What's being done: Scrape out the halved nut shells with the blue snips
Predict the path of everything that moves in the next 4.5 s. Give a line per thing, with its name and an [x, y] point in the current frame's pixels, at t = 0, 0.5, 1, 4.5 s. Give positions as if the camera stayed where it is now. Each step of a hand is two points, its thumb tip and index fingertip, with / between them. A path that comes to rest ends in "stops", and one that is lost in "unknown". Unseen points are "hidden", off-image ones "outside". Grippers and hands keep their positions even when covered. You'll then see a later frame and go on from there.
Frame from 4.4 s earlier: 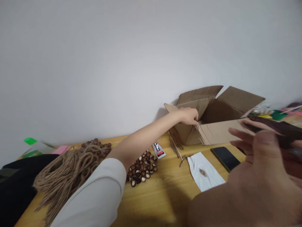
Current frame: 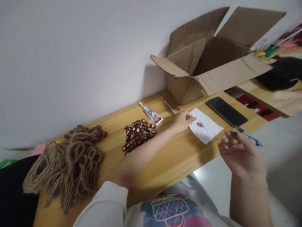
blue-handled snips: hidden hidden [242, 134] [168, 111]
left hand: [197, 116]/[194, 113] [206, 120]/[201, 122] [198, 109]/[201, 112] [135, 140]/[135, 138]

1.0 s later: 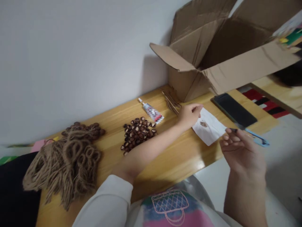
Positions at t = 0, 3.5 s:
blue-handled snips: [251, 136] [170, 109]
left hand: [203, 107]/[207, 111] [134, 138]/[135, 136]
right hand: [242, 129]/[232, 126] [156, 114]/[158, 114]

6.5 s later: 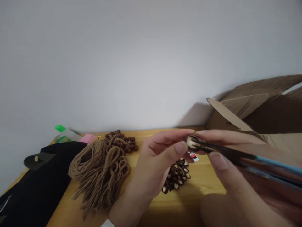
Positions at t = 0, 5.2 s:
left hand: [192, 141]/[195, 132] [190, 135]/[198, 133]

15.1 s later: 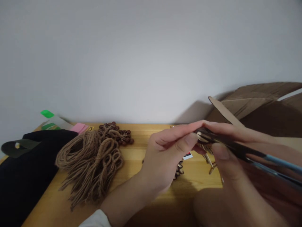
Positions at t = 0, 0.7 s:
right hand: [209, 162]/[211, 141] [218, 144]/[204, 128]

